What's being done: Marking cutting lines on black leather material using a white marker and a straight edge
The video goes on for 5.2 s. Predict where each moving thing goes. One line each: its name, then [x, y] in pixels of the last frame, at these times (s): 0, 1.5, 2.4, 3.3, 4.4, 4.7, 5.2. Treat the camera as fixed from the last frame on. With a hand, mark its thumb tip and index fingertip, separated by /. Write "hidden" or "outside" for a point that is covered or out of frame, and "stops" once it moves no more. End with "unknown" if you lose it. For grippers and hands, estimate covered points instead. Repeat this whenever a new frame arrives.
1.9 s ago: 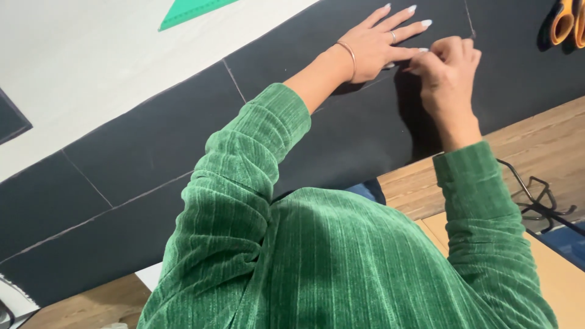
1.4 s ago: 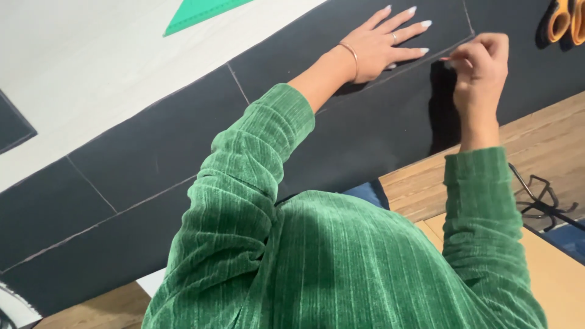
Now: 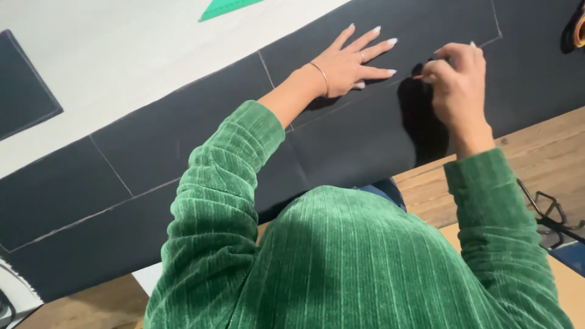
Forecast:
small red marking chalk: [419, 78] [370, 93] [375, 89] [374, 88] [375, 90] [349, 99] [315, 113]
left hand: [361, 83]/[391, 71] [357, 85]/[389, 72] [359, 82]/[387, 72] [357, 81]/[386, 71] [297, 111]/[331, 100] stops
right hand: [425, 67]/[428, 69] [375, 85]/[375, 91] [382, 81]/[381, 85] [381, 81]/[382, 84] [380, 84]/[383, 88] [350, 91]/[356, 97] [318, 105]/[324, 111]

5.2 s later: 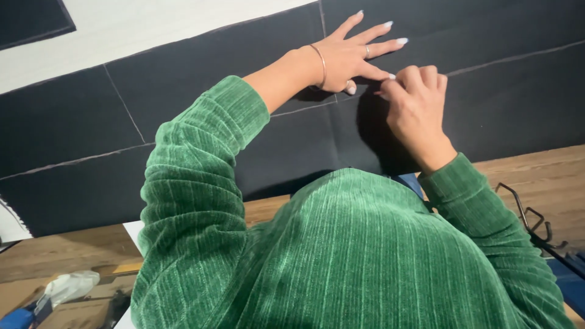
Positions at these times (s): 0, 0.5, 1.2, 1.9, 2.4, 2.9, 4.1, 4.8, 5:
small red marking chalk: [378, 93] [337, 102] [410, 84] [572, 54] outside outside outside outside outside
black rectangular template piece: [457, 31] [457, 31] [457, 31] [457, 31] [476, 13] [482, 26] outside outside outside
left hand: [349, 90]/[392, 80] [348, 86]/[382, 86] [351, 90]/[393, 79] [358, 86]/[409, 75] [370, 46]/[361, 4] [358, 43]/[320, 23] outside outside outside
right hand: [384, 84]/[388, 92] [347, 94]/[348, 102] [414, 82]/[417, 86] [584, 61]/outside outside outside outside outside outside

